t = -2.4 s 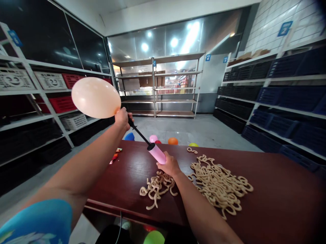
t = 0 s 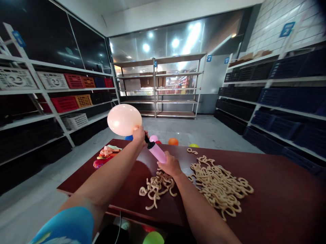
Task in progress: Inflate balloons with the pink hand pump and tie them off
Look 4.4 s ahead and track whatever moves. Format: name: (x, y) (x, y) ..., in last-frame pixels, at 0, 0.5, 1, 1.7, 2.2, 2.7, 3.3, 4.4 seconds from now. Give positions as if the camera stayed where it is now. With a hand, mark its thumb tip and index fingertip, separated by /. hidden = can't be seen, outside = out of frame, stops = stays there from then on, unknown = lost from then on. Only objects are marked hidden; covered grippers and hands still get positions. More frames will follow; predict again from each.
peach printed balloon: (124, 120) (91, 97) (122, 119) (110, 113) (104, 104) (104, 110) (95, 100) (78, 97)
left hand: (144, 127)/(143, 129) (126, 110)/(123, 111) (142, 125)/(141, 128) (135, 122)/(133, 124) (131, 118)/(128, 120) (129, 121)/(129, 124) (127, 114)/(125, 116) (121, 112)/(120, 114)

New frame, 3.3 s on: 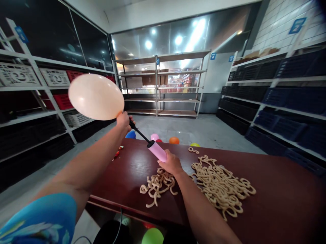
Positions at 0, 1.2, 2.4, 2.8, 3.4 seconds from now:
peach printed balloon: (96, 97) (80, 94) hidden (116, 123) (97, 122)

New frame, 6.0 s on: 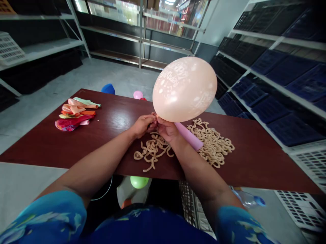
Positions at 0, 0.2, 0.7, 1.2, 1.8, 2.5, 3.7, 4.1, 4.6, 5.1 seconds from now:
peach printed balloon: (184, 89) (169, 84) (121, 74) (151, 84) (146, 87) (150, 89) (148, 86) (147, 87) (177, 95) (147, 85)
short piece of beige rope: hidden hidden (153, 154) (154, 139) (162, 116) (149, 117) (127, 112) (147, 111) (145, 111) (143, 112)
left hand: (157, 117)/(154, 123) (145, 110)/(141, 113) (138, 105)/(138, 108) (140, 106)/(139, 109) (143, 107)/(144, 110) (145, 108)/(147, 112) (145, 109)/(142, 113) (146, 112)/(142, 115) (146, 111)/(141, 115) (143, 110)/(146, 115)
right hand: (157, 119)/(156, 118) (155, 125)/(156, 122) (158, 148)/(156, 145) (156, 139)/(155, 139) (168, 112)/(165, 115) (153, 115)/(150, 115) (136, 99)/(131, 96) (147, 114)/(144, 113) (148, 113)/(146, 113) (146, 115)/(145, 117)

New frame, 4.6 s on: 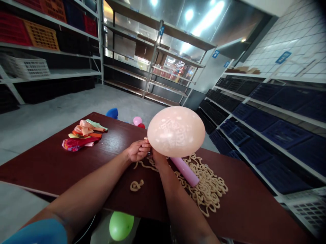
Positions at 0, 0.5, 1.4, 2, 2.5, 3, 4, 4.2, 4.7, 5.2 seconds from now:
peach printed balloon: (176, 131) (153, 120) (154, 123) (151, 124) (151, 124) (152, 123) (148, 124) (144, 125) (145, 124) (147, 118)
short piece of beige rope: (148, 140) (146, 140) (148, 142) (149, 143) (150, 143) (150, 143) (153, 144) (154, 146) (152, 145) (146, 138)
left hand: (149, 142)/(145, 144) (146, 139)/(147, 143) (148, 141)/(150, 145) (148, 144)/(148, 149) (153, 143)/(153, 147) (152, 142)/(150, 146) (154, 145)/(149, 149) (154, 149)/(150, 152) (152, 145)/(146, 150) (149, 136)/(146, 140)
right hand: (150, 143)/(148, 142) (149, 145)/(147, 146) (151, 146)/(149, 146) (149, 144)/(151, 145) (154, 144)/(154, 145) (153, 143)/(152, 144) (156, 141)/(155, 143) (157, 141)/(156, 143) (155, 142)/(155, 144) (153, 143)/(152, 143)

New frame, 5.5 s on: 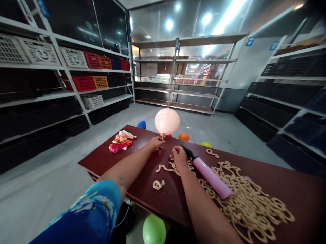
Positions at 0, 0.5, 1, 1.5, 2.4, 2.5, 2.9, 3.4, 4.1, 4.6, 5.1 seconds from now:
pink hand pump: (209, 175) (209, 175) (209, 175) (209, 175) (198, 165) (206, 170) (194, 168) (185, 164) (173, 153) (170, 152) (173, 147)
pale mint-green balloon: (128, 134) (136, 133) (144, 133) (168, 149) (154, 138) (152, 139) (151, 139) (150, 138) (148, 136) (144, 140) (137, 119)
left hand: (165, 142)/(164, 141) (138, 139)/(137, 139) (144, 125)/(145, 126) (168, 142)/(168, 144) (159, 138)/(160, 135) (158, 138)/(159, 134) (157, 137)/(157, 134) (157, 138)/(158, 134) (155, 138)/(154, 134) (148, 130)/(151, 138) (146, 109)/(148, 117)
right hand: (173, 149)/(173, 148) (172, 149)/(172, 149) (171, 149)/(170, 148) (170, 148)/(170, 147) (190, 155)/(195, 151) (204, 168)/(211, 165) (199, 181)/(202, 169) (191, 177)/(193, 166) (180, 165)/(184, 157) (175, 162)/(181, 156) (174, 157)/(181, 153)

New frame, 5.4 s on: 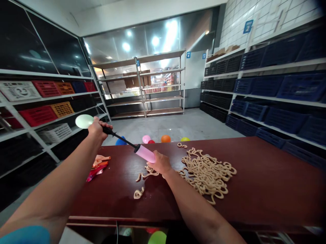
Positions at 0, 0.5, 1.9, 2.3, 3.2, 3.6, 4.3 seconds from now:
pale mint-green balloon: (85, 121) (116, 125) (81, 105) (108, 120) (99, 118) (92, 109) hidden
left hand: (97, 117)/(99, 123) (127, 128)/(130, 135) (109, 107)/(109, 114) (129, 124)/(130, 130) (124, 123)/(124, 128) (119, 117)/(118, 121) unknown

